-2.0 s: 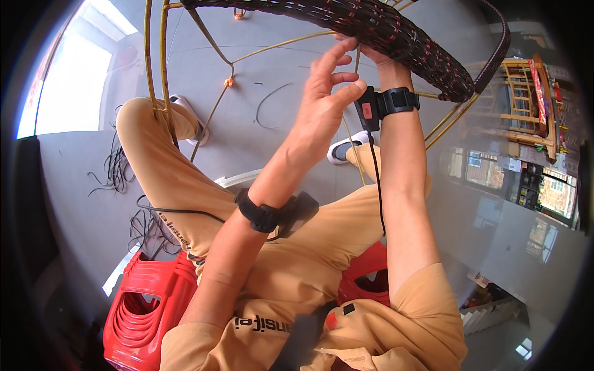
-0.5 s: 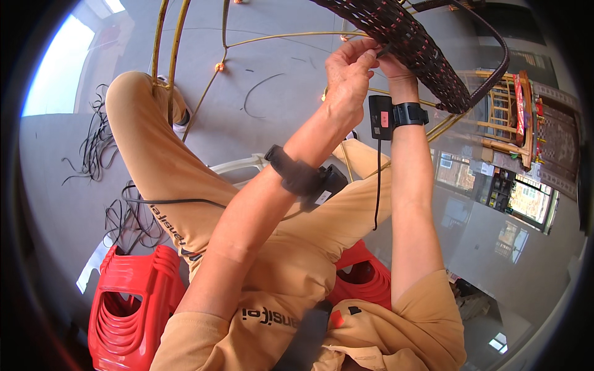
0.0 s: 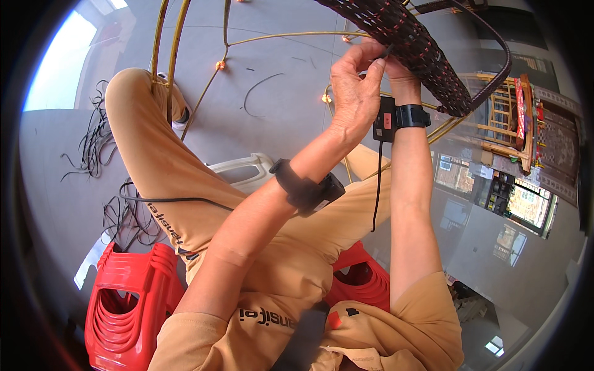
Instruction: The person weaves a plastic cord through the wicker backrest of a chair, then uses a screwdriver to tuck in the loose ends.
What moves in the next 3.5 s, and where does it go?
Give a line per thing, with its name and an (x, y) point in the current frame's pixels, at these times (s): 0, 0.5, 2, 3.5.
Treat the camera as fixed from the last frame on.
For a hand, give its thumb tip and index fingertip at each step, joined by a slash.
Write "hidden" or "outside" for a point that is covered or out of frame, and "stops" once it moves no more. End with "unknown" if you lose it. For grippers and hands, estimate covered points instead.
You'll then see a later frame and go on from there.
dark plastic weaving cord: (385, 54) (381, 52) (372, 49) (366, 50)
left hand: (384, 61)/(382, 48) (381, 56)/(383, 45) (380, 65)/(378, 44) (398, 75)/(379, 41)
right hand: (410, 32)/(390, 20) (411, 31)/(391, 18) (407, 34)/(391, 14) (361, 36)/(373, 23)

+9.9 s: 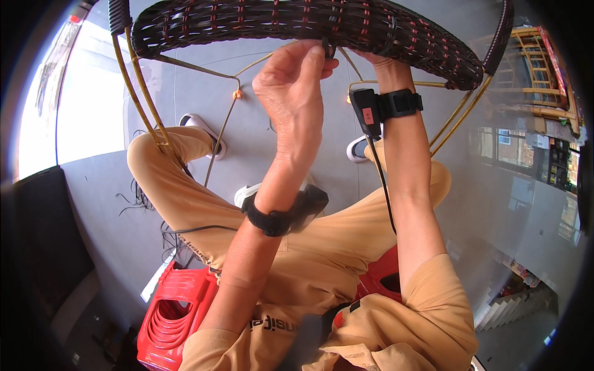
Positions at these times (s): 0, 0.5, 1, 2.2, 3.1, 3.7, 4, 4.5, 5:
dark plastic weaving cord: (328, 47) (331, 50) (330, 50) (346, 51) (346, 52) (337, 46) (340, 45) (332, 51) (329, 53)
left hand: (320, 47)/(320, 40) (319, 43)/(326, 43) (320, 38)/(323, 40) (371, 94)/(324, 42) (304, 94)/(327, 43) (315, 98)/(318, 42) (319, 98)/(317, 41) (330, 104)/(333, 43) (312, 70)/(306, 42)

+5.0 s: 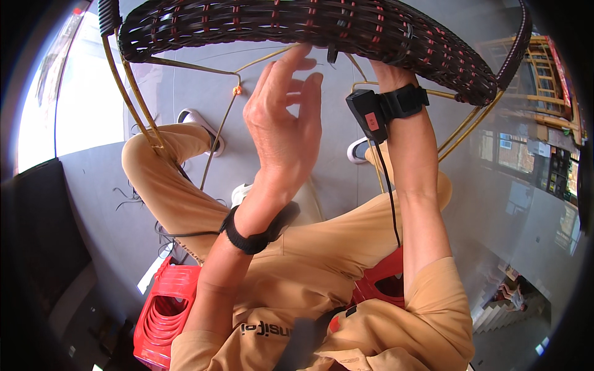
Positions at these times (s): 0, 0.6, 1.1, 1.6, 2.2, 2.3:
dark plastic weaving cord: (332, 54) (329, 54) (336, 53) (322, 57) (321, 58) (325, 55)
left hand: (314, 76)/(308, 46) (317, 53)/(314, 48) (320, 49)/(321, 48) (312, 49)/(315, 49) (314, 53)/(314, 47) (308, 50)/(313, 47)
right hand: (359, 32)/(369, 10) (357, 33)/(371, 7) (348, 26)/outside (337, 32)/outside (345, 34)/(355, 3) (344, 33)/(356, 2)

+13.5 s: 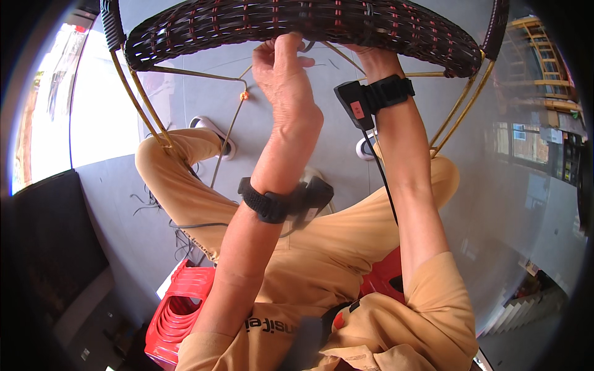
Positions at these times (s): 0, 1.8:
left hand: (290, 33)/(286, 38) (297, 45)/(281, 43)

